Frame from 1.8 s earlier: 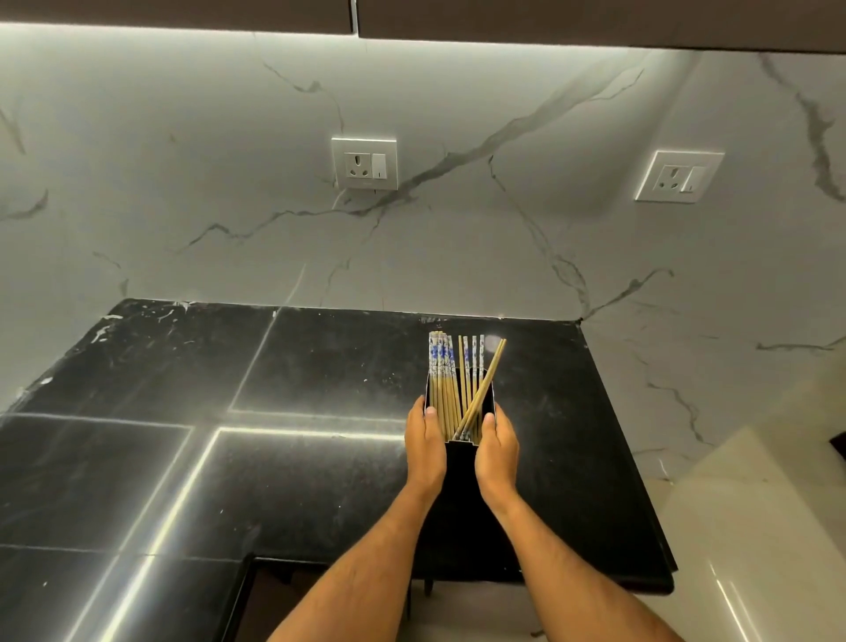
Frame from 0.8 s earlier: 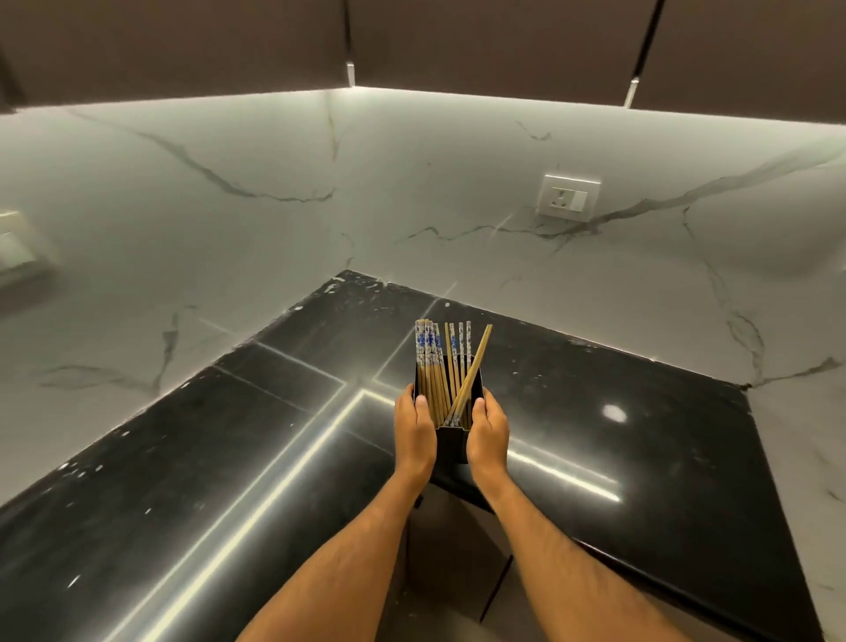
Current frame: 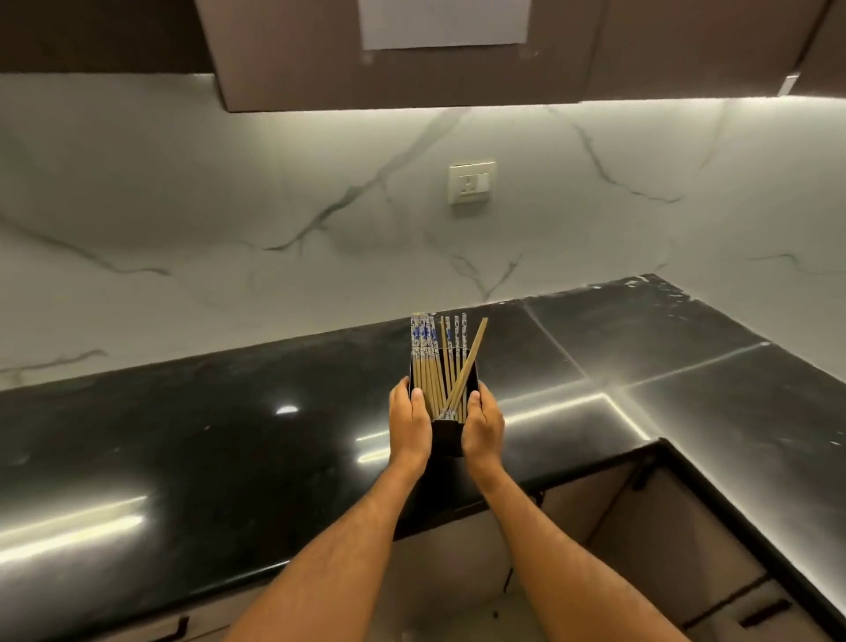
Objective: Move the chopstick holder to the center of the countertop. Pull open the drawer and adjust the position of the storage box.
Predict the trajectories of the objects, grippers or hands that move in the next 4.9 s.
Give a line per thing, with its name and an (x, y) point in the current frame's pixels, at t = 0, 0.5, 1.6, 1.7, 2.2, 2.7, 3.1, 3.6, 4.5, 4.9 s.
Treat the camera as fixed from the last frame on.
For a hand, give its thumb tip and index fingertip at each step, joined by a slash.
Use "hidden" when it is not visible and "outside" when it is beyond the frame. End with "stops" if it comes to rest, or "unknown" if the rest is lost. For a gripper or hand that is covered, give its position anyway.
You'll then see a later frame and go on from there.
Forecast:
black chopstick holder: (446, 416) (212, 475) (113, 490) stops
brown drawer with white interior: hidden (187, 626) (187, 626) (187, 626) (187, 626) (187, 626) (187, 626) (170, 638) outside outside
left hand: (415, 387)/(417, 376) (164, 458)/(176, 440) (61, 475)/(76, 461) (60, 474)/(74, 459) (3, 574)/(0, 538) outside outside/(145, 633) outside outside outside
right hand: (476, 393)/(459, 384) (241, 446)/(234, 434) (132, 459)/(138, 446) (131, 459)/(147, 444) (84, 553)/(110, 511) outside outside outside outside outside

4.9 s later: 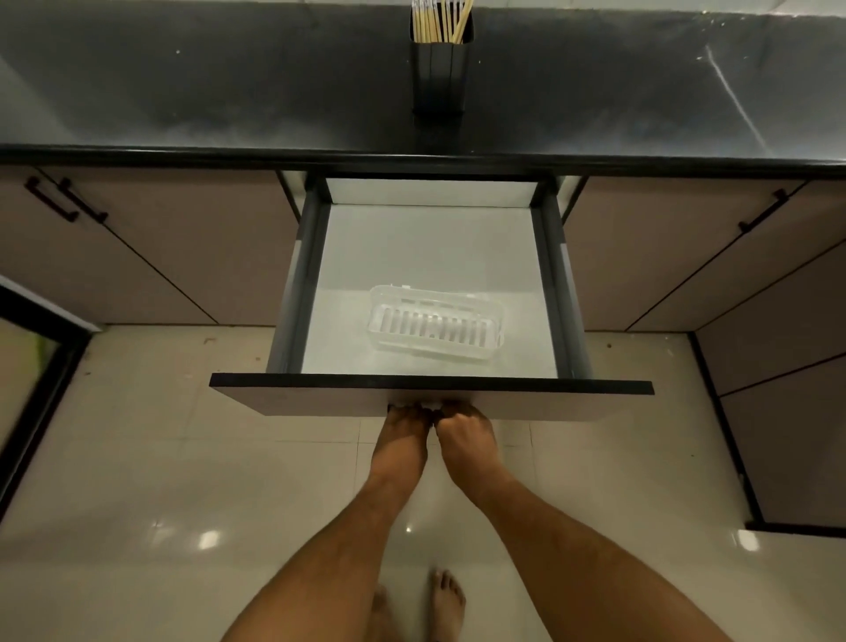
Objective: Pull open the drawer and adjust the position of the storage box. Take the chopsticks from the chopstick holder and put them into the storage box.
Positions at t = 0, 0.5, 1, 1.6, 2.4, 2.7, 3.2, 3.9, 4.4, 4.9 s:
brown drawer with white interior: (431, 307) (433, 301) (447, 227) stops
clear plastic storage box: (435, 324) (435, 324) (435, 324) (440, 328) (435, 329) (436, 323) (443, 307) hidden hidden hidden
left hand: (414, 432)/(427, 406) (434, 438)/(434, 410) (419, 433)/(419, 403) (383, 302)/(385, 290) (363, 315)/(364, 310) (366, 315)/(364, 310) (383, 236)/(375, 235) (418, 8)/(418, 7) (431, 13)/(422, 2) (419, 11)/(418, 2)
right hand: (440, 432)/(434, 415) (438, 447)/(433, 425) (441, 439)/(444, 408) (499, 307)/(492, 303) (496, 313)/(499, 301) (494, 313)/(498, 299) (495, 241)/(499, 235) outside (428, 9)/(427, 11) (423, 29)/(420, 17)

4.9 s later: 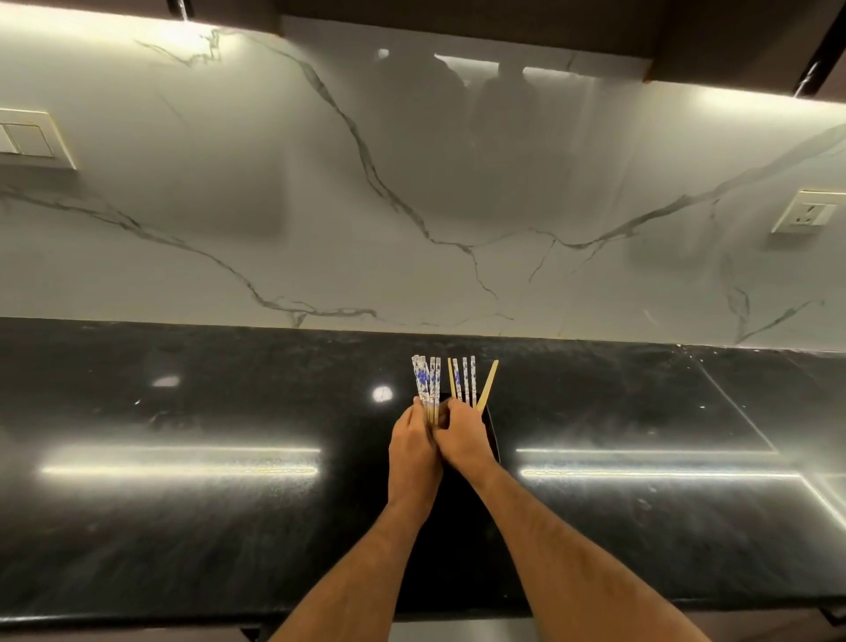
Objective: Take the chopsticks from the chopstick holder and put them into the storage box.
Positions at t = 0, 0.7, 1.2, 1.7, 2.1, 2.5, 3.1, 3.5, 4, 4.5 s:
bundle of blue-patterned wooden chopsticks: (431, 408) (444, 410) (447, 407) (481, 377) (517, 396) (534, 460) (559, 523) (554, 553) (533, 564) (542, 571)
left hand: (432, 419)/(428, 402) (443, 421)/(435, 400) (440, 432)/(427, 398) (457, 380)/(438, 358) (508, 418)/(521, 418) (524, 486)/(541, 488) (564, 532)/(581, 536) (558, 564)/(567, 566) (543, 576)/(551, 576) (552, 588)/(559, 585)
right hand: (433, 424)/(432, 424) (431, 418)/(432, 417) (433, 419)/(437, 414) (470, 366)/(462, 362) (516, 376)/(503, 365) (537, 435)/(529, 412) (551, 475)/(545, 464) (559, 484)/(585, 368) (541, 494)/(564, 388) (553, 499)/(568, 412)

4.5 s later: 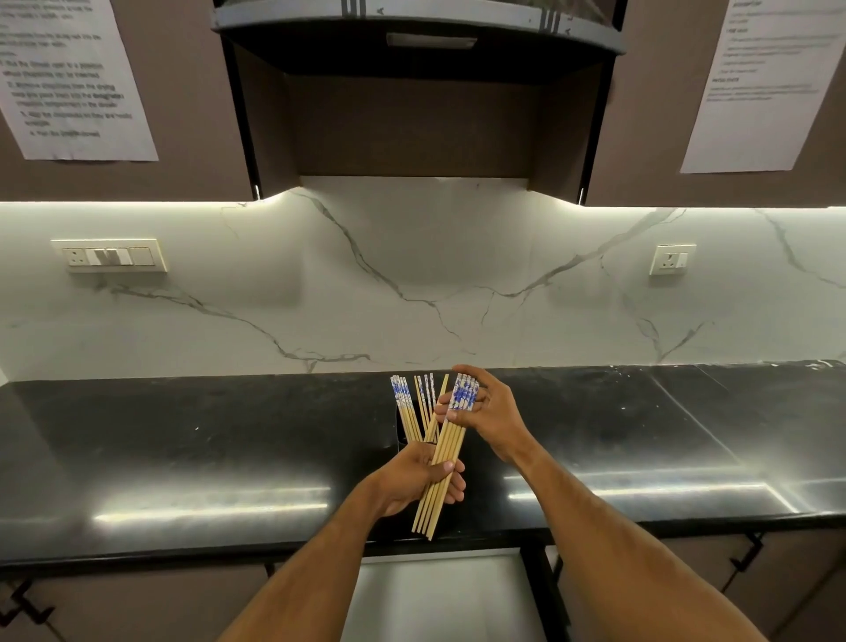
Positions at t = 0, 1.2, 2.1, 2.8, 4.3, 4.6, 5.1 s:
bundle of blue-patterned wooden chopsticks: (446, 455) (428, 577) outside outside outside stops
left hand: (452, 465)/(460, 470) (409, 592)/(413, 584) outside outside outside outside outside
right hand: (447, 415)/(455, 372) (458, 581)/(450, 578) outside outside outside outside outside

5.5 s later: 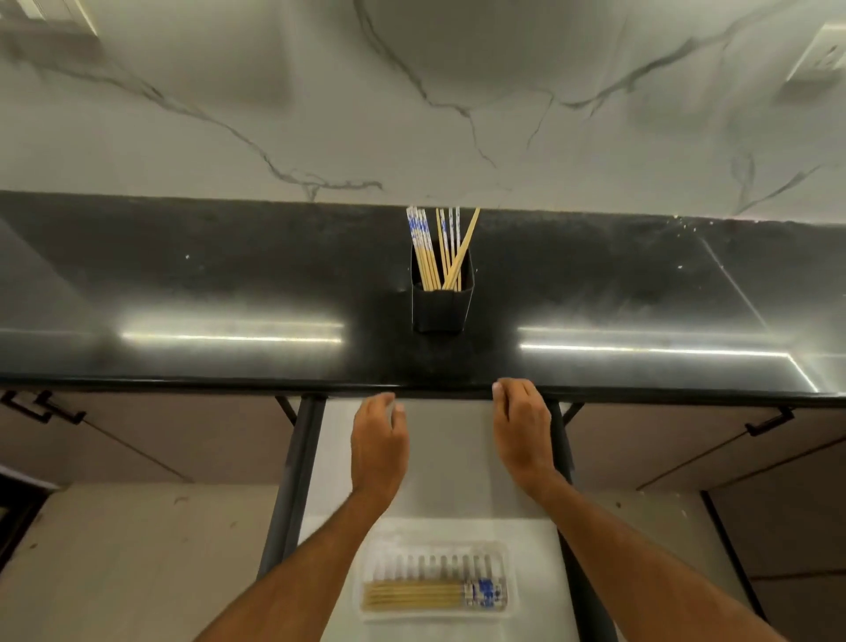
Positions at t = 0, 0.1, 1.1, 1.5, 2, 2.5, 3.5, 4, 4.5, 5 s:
bundle of blue-patterned wooden chopsticks: (426, 261) (426, 261) (424, 247) (423, 246) (430, 244) (427, 240) (454, 208) (468, 242) (483, 255) (482, 265)
left hand: (394, 404)/(394, 395) (406, 360)/(405, 352) (418, 250)/(431, 242) (418, 249)/(427, 240) (417, 249)/(421, 238) (407, 244)/(400, 226) (455, 234)/(465, 233) (467, 271)/(481, 270) (480, 286)/(494, 283) (482, 290)/(495, 288)
right hand: (502, 386)/(493, 395) (498, 346)/(491, 349) (419, 253)/(423, 255) (425, 260)/(424, 257) (424, 257)/(428, 247) (420, 254)/(426, 245) (445, 188)/(468, 126) (463, 200)/(479, 123) (483, 209)/(496, 136) (485, 217)/(497, 144)

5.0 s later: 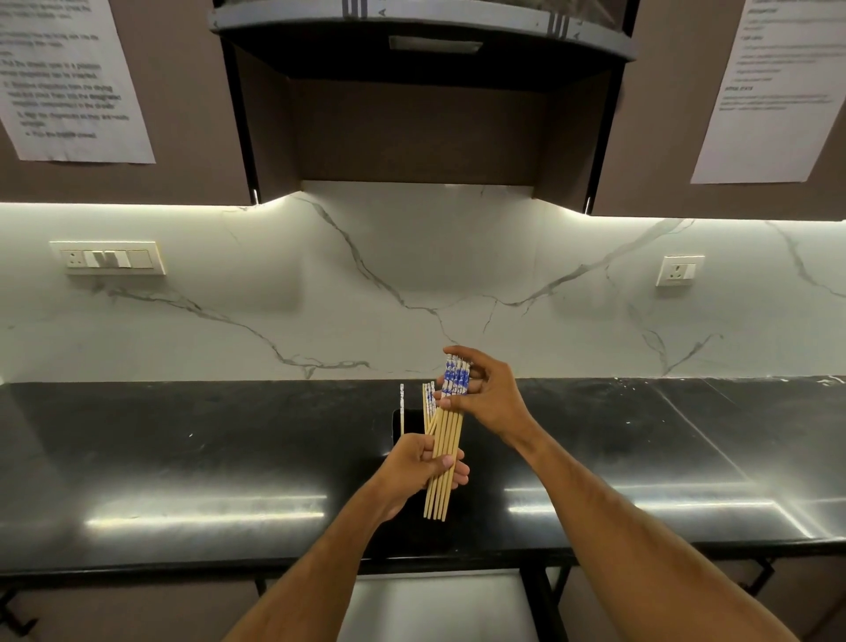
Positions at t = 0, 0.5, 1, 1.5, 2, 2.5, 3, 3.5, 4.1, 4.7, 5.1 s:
bundle of blue-patterned wooden chopsticks: (446, 438) (446, 452) (431, 491) (431, 578) outside outside outside outside outside stops
left hand: (448, 458)/(459, 455) (448, 471)/(454, 468) (412, 505)/(412, 501) (407, 596)/(412, 578) outside outside outside outside outside outside outside
right hand: (444, 402)/(448, 353) (449, 418)/(462, 361) (437, 492)/(423, 464) (455, 582)/(445, 573) outside outside outside outside outside outside outside

